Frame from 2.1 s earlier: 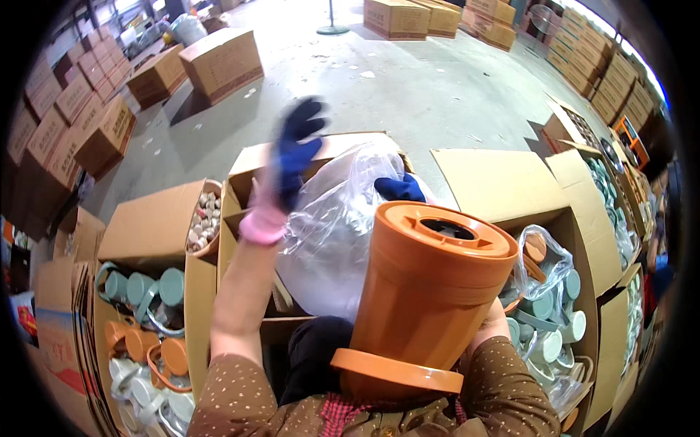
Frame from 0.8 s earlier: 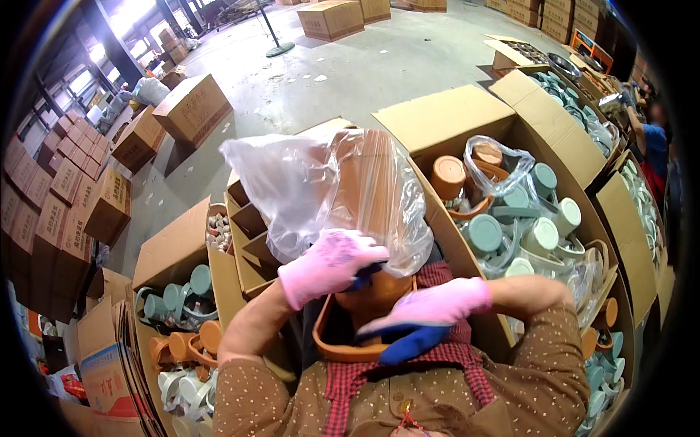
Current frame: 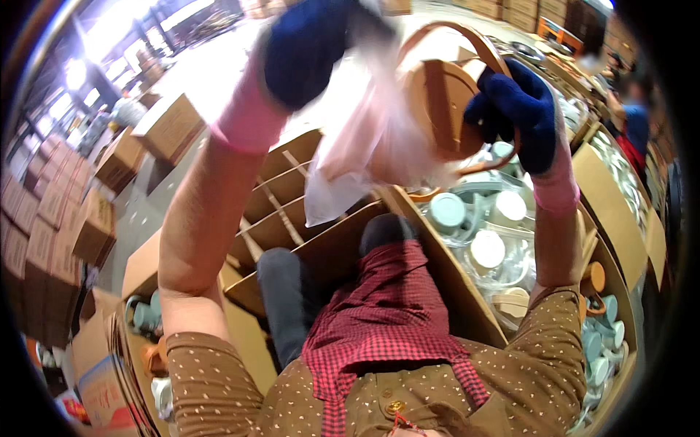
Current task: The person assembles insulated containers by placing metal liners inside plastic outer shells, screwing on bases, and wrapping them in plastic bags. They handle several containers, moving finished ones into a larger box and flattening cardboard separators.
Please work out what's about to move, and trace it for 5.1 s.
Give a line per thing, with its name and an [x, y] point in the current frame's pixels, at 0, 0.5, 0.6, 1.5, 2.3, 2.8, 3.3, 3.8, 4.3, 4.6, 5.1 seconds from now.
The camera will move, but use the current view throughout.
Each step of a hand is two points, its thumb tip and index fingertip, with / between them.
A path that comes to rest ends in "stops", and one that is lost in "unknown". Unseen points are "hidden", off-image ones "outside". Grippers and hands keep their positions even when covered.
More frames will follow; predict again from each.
orange insulated container: [421, 115] [508, 82] [504, 92] hidden hidden hidden hidden hidden hidden hidden hidden
clear plastic bag: [366, 131] [487, 75] [486, 87] hidden hidden hidden hidden hidden hidden hidden hidden
red and blue printed carton with dividers: [290, 219] [290, 219] [290, 219] [290, 219] [284, 207] [286, 187] [190, 158] [142, 323] [121, 368] [125, 401] [139, 381]
large carton of finished containers: [481, 224] [481, 224] [463, 204] [463, 184] [413, 200] stops
left hand: [329, 42]/[349, 29] [345, 94]/[349, 93] [339, 123]/[338, 126] [377, 200]/[398, 173] [256, 266]/[265, 266] [237, 241]/[242, 241] [138, 323]/[136, 310] outside/[189, 427] outside unknown
right hand: [490, 75]/[478, 81] [558, 68]/[555, 68] [546, 81]/[544, 81] [492, 122]/[497, 109] [356, 145]/[360, 151] [366, 117]/[362, 122] [312, 37]/[300, 34] [138, 300]/[94, 237] [151, 289]/[133, 296] outside [186, 408]/[159, 395]

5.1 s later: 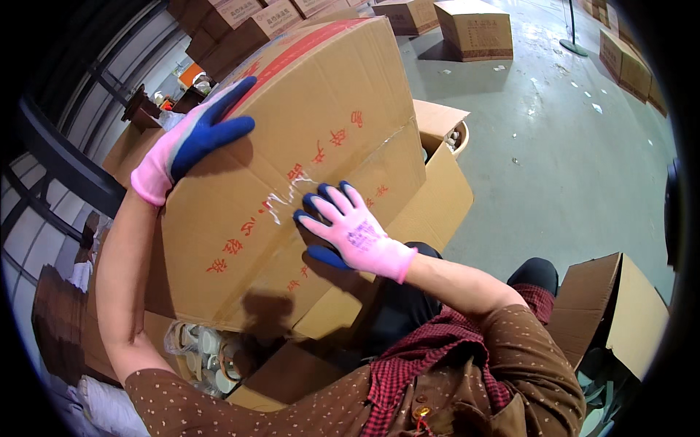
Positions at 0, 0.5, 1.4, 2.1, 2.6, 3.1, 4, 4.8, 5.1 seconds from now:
red and blue printed carton with dividers: [295, 186] [296, 177] [299, 216] [281, 178] [266, 181] [286, 165] [419, 199] [390, 143] [409, 168]
grey cardboard separator sheet: hidden [324, 228] [324, 228] [324, 228] [324, 228] [287, 212] [635, 251] [534, 241] [502, 144]
left hand: [248, 125]/[250, 87] [244, 106]/[242, 77] [237, 84]/[240, 68] [112, 193]/[116, 173] [132, 221]/[120, 200] [118, 216]/[125, 192] [447, 141]/[444, 164] [297, 16]/[304, 19] [359, 42]/[368, 36]
right hand: [313, 250]/[304, 218] [352, 263]/[361, 255] [321, 186]/[312, 160] [312, 242]/[338, 193] [363, 179]/[369, 177] [312, 132]/[285, 86] unknown

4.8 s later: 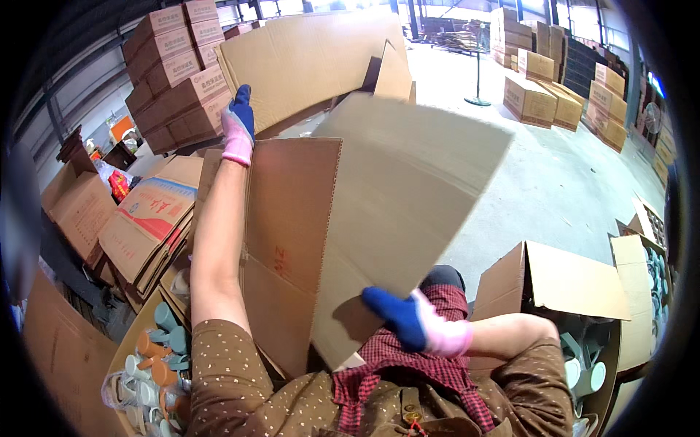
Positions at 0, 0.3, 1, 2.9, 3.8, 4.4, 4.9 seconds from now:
red and blue printed carton with dividers: [301, 186] [317, 201] [319, 246] [153, 199] [164, 198] stops
grey cardboard separator sheet: [399, 208] [370, 156] hidden hidden hidden hidden hidden
left hand: [243, 85]/[246, 88] [283, 109]/[290, 105] [224, 299]/[216, 295] [150, 201]/[145, 201] [269, 261]/[262, 248] [322, 239]/[313, 218] [307, 214]/[305, 212]
right hand: [366, 296]/[356, 292] [346, 219]/[331, 226] [431, 259]/[424, 250] [270, 288]/[268, 276] [274, 272]/[269, 261] [518, 270]/[541, 250] [522, 297]/[540, 268]

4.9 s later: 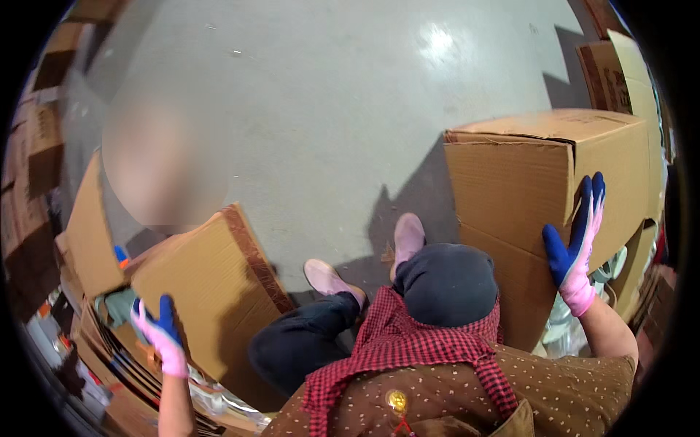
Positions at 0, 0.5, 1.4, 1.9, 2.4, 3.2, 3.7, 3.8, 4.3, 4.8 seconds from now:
large carton of lidded containers: [175, 317] [175, 317] [175, 317] [175, 317] [175, 317] [175, 317] [164, 328] [160, 327] [182, 333] [182, 333]
left hand: [149, 300]/[144, 295] [162, 286]/[136, 281] [159, 279]/[134, 273] [158, 278]/[138, 271] [158, 280]/[136, 276] [219, 301]/[201, 286] [124, 256]/[134, 250] [106, 252]/[117, 248] [200, 222]/[206, 204] [122, 200]/[126, 191]
right hand: [550, 225]/[584, 177] [527, 223]/[568, 178] [525, 219]/[569, 170] [524, 217]/[570, 169] [527, 211]/[574, 165] [541, 222]/[537, 200] unknown

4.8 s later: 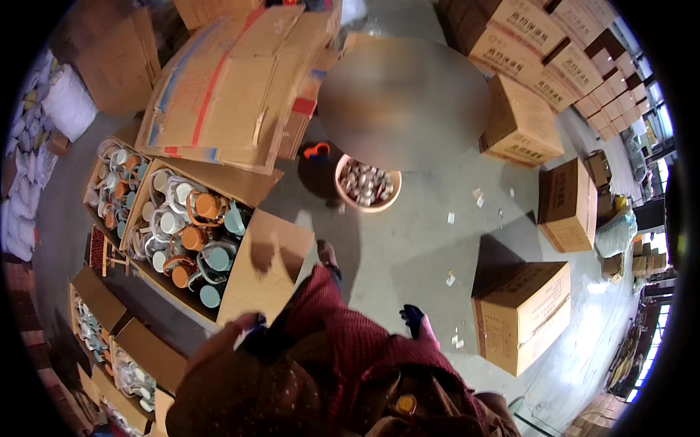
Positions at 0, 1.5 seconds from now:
left hand: [261, 313]/[266, 312] [325, 174]/[324, 170]
right hand: [406, 306]/[401, 306] [354, 234]/[345, 235]

